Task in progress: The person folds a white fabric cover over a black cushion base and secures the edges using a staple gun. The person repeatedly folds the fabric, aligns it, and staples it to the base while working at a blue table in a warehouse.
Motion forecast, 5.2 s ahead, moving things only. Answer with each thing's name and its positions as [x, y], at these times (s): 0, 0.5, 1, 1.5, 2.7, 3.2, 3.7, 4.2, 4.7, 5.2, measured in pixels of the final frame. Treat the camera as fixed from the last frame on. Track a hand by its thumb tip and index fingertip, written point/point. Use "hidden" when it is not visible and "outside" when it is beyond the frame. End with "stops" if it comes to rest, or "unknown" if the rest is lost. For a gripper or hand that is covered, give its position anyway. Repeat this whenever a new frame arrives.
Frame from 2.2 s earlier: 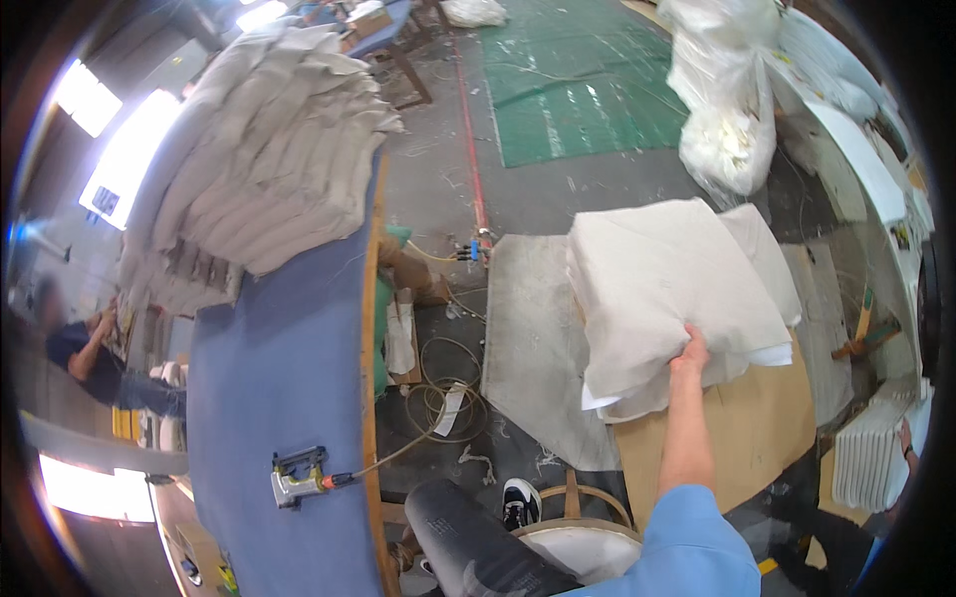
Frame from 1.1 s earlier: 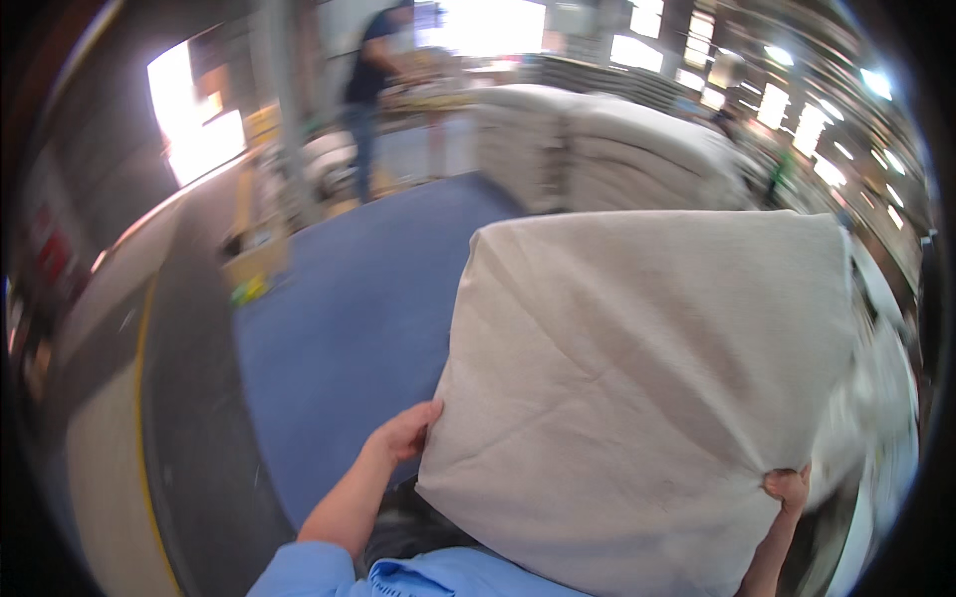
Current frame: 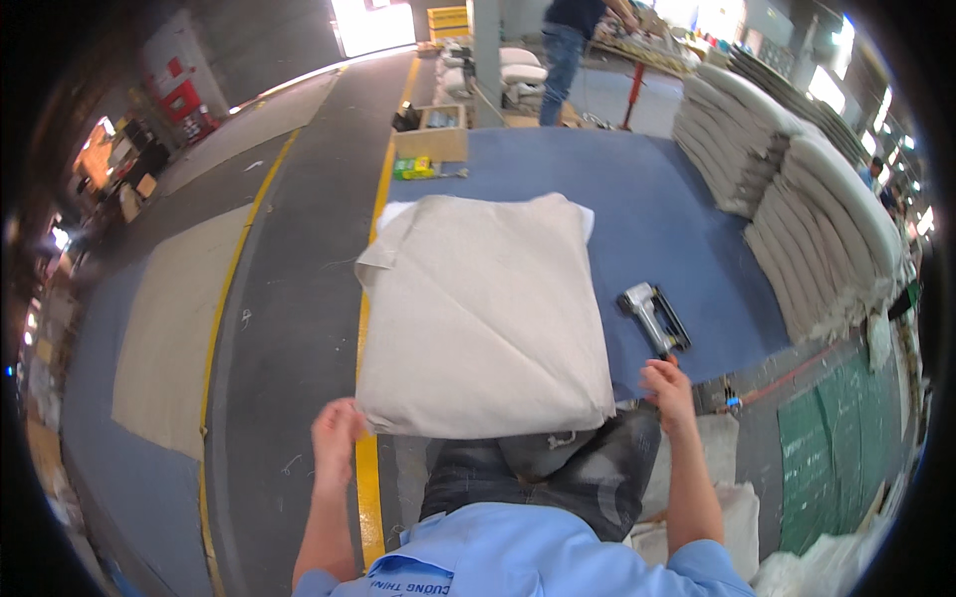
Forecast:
seat cushion with white fabric cover and black base: [481, 316] [488, 316] [489, 321] [483, 318] [504, 222] [525, 259] [534, 273] [521, 252] [539, 250] [564, 257]
left hand: [353, 406]/[358, 402] [357, 350]/[372, 359] [348, 365]/[361, 367] [347, 367]/[368, 375] [220, 237]/[239, 261] [327, 266]/[342, 290] [304, 334]/[287, 262] [358, 283]/[336, 233] [374, 240]/[347, 209] [448, 245]/[352, 181]
right hand: [646, 367]/[645, 362] [605, 367]/[603, 381] [606, 395]/[608, 405] [628, 380]/[629, 383] [772, 166]/[750, 190] [711, 183]/[709, 196] [702, 175]/[690, 191] [720, 162]/[702, 147] [728, 181]/[705, 165] [460, 243]/[423, 204]

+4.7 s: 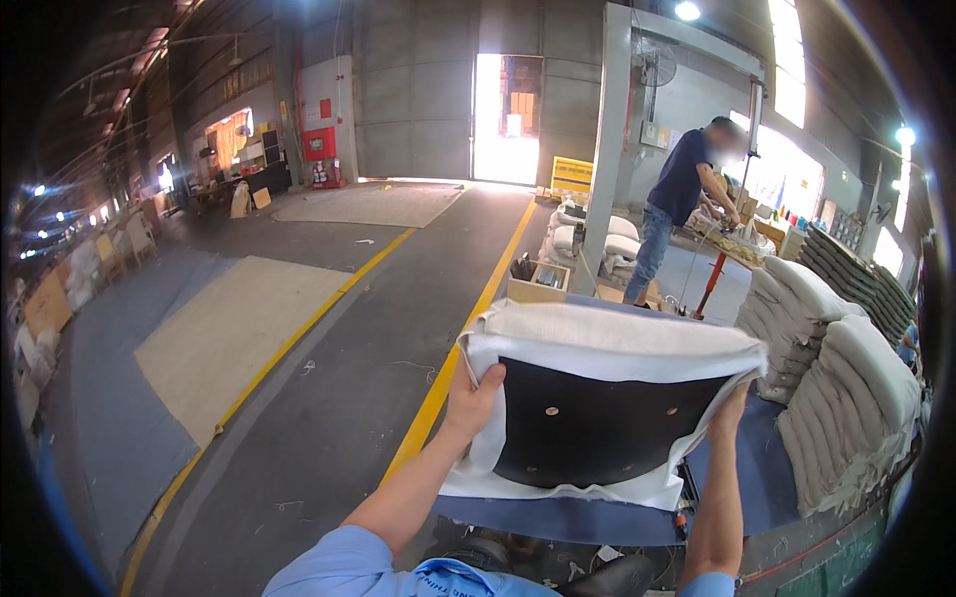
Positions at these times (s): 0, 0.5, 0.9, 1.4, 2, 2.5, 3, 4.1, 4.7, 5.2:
seat cushion with white fabric cover and black base: [597, 406] [618, 408] [609, 405] [592, 398] [585, 392] [590, 391] [600, 392] [601, 399] [611, 404] [581, 380]
left hand: [499, 362]/[482, 333] [550, 382]/[503, 319] [527, 364]/[504, 346] [510, 339]/[498, 313] [524, 330]/[525, 317] [548, 326]/[545, 306] [573, 348]/[574, 309] [565, 345]/[553, 294] [567, 345]/[552, 302] [473, 324]/[465, 308]
right hand: [749, 371]/[737, 358] [563, 382]/[555, 353] [557, 332]/[555, 312] [544, 322]/[543, 309] [558, 312]/[560, 300] [578, 296]/[583, 294] [575, 306]/[579, 303] [559, 349]/[567, 345] [592, 361]/[575, 350] [733, 432]/[731, 424]

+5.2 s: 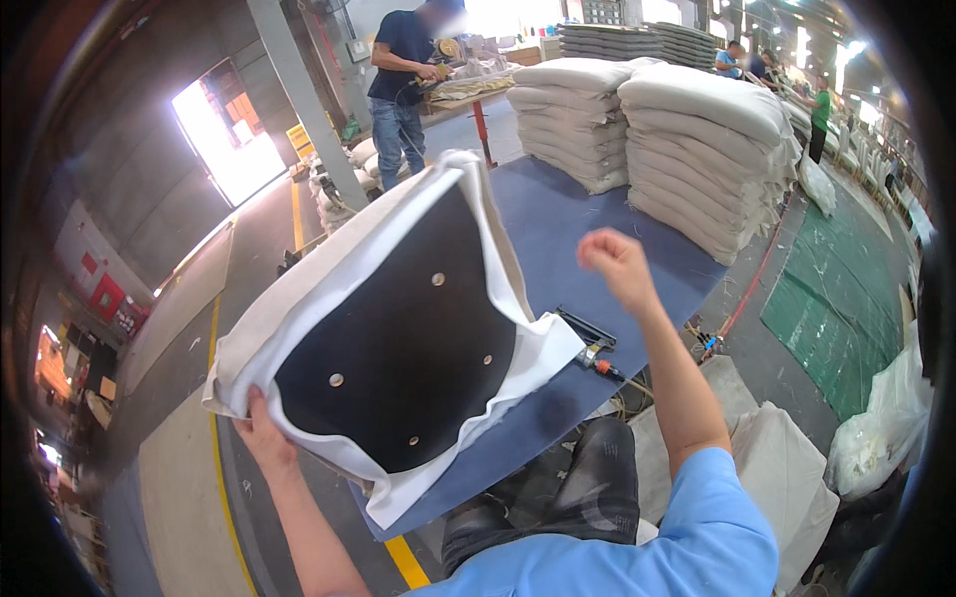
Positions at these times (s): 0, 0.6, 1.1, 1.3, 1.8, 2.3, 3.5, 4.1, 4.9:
seat cushion with white fabric cover and black base: [388, 336] [391, 352] [389, 353] [396, 353] [404, 359] [375, 355] [385, 370] [391, 394] [386, 383]
silver pneumatic staple gun: [586, 342] [601, 340] [571, 359] [420, 405] [311, 405] [526, 339] [646, 355] stops
left hand: [253, 386]/[243, 373] [272, 387]/[252, 373] [290, 363]/[258, 340] [298, 354]/[261, 326] [316, 364]/[267, 329] [280, 438]/[250, 422] [312, 449]/[227, 372] [358, 254]/[345, 217] [352, 233]/[351, 212]
right hand: [585, 257]/[576, 252] [576, 369]/[577, 323] [571, 375]/[560, 335] [445, 416]/[410, 350] [350, 404]/[310, 343] [536, 352]/[514, 300] [401, 266]/[428, 181] [389, 242]/[400, 208] [390, 216]/[388, 204]

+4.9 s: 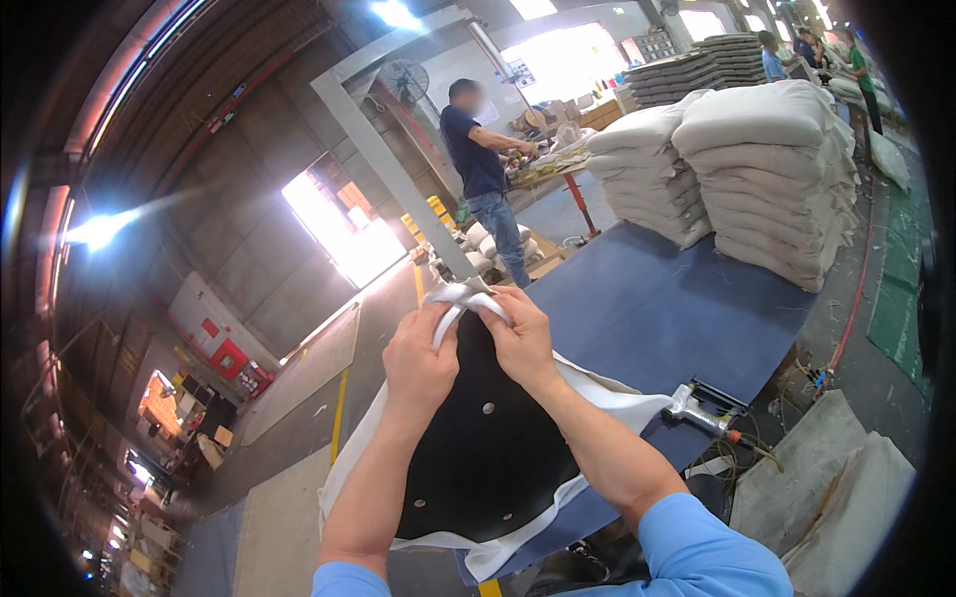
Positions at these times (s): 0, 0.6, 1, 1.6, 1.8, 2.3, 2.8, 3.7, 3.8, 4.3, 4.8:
seat cushion with white fabric cover and black base: [478, 440] [483, 437] [487, 434] [484, 438] [481, 439] [486, 439] [473, 451] [447, 454] [455, 454] [454, 455] [430, 473]
silver pneumatic staple gun: [704, 410] [704, 410] [704, 410] [704, 410] [704, 410] [704, 410] [704, 410] [603, 398] [517, 393] [475, 390] [624, 393]
left hand: [450, 324]/[448, 308] [460, 319]/[457, 309] [471, 321]/[474, 306] [489, 344]/[484, 325] [484, 351]/[482, 327] [474, 329]/[453, 285] [409, 360]/[404, 332] [441, 364]/[414, 343] [461, 365]/[431, 338] [469, 369]/[440, 334] [389, 407]/[363, 370]
right hand: [481, 308]/[478, 298] [486, 326]/[481, 313] [484, 349]/[471, 329] [490, 333]/[484, 340] [484, 336]/[480, 337] [493, 334]/[497, 335] [661, 404]/[662, 388] [603, 421]/[593, 361] [538, 420]/[527, 349] [494, 406]/[485, 340] [636, 399]/[610, 363]

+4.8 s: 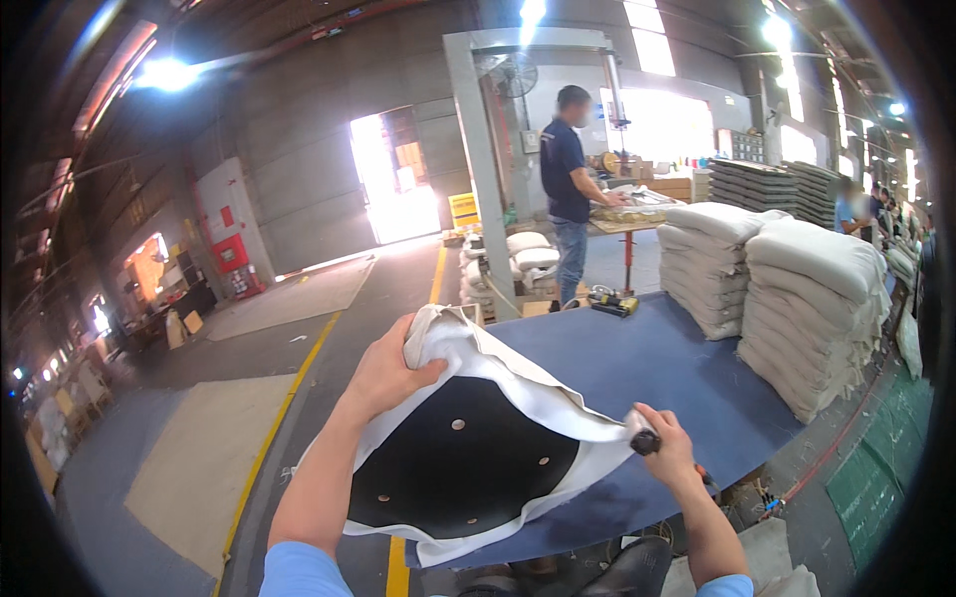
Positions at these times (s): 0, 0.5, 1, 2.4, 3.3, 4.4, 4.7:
seat cushion with white fabric cover and black base: [456, 445] [462, 449] [483, 449] [475, 442] [479, 441] [487, 431] [491, 430]
silver pneumatic staple gun: [644, 434] [672, 477] hidden [682, 478] stops
left hand: [446, 366]/[428, 320] [463, 390]/[445, 328] [508, 393]/[488, 309] [480, 314]/[490, 314] [490, 302]/[504, 299] [510, 310]/[499, 295] [508, 303]/[499, 294]
right hand: [645, 445]/[639, 405] [663, 458]/[664, 430] [537, 346]/[518, 318] [508, 292]/[497, 305] [511, 310]/[503, 302] [525, 304]/[520, 298] [531, 299]/[522, 296]

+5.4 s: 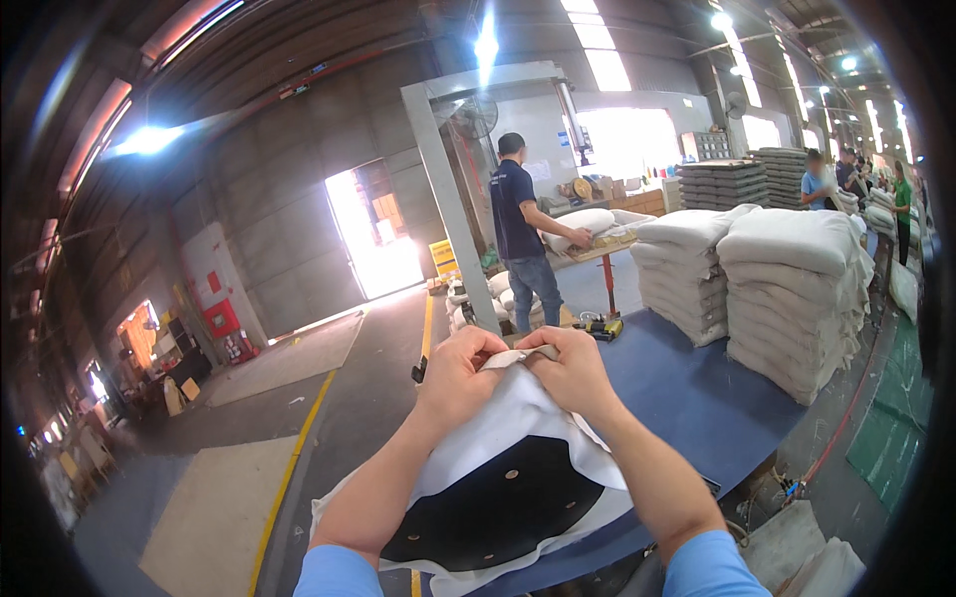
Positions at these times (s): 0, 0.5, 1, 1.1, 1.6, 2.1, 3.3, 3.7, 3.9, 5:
left hand: [502, 361]/[502, 352] [502, 372]/[500, 357] [493, 360]/[489, 351] [492, 361]/[492, 354] [505, 371]/[503, 364] [507, 374]/[506, 370] [504, 409]/[510, 397] [502, 429]/[514, 408] [499, 430]/[511, 408] [486, 423]/[497, 402]
right hand: [526, 355]/[523, 349] [520, 364]/[514, 353] [513, 355]/[510, 346] [513, 357]/[511, 350] [518, 376]/[515, 363] [524, 393]/[522, 369] [526, 405]/[526, 392] [528, 423]/[531, 412] [527, 424]/[528, 413] [517, 430]/[511, 410]

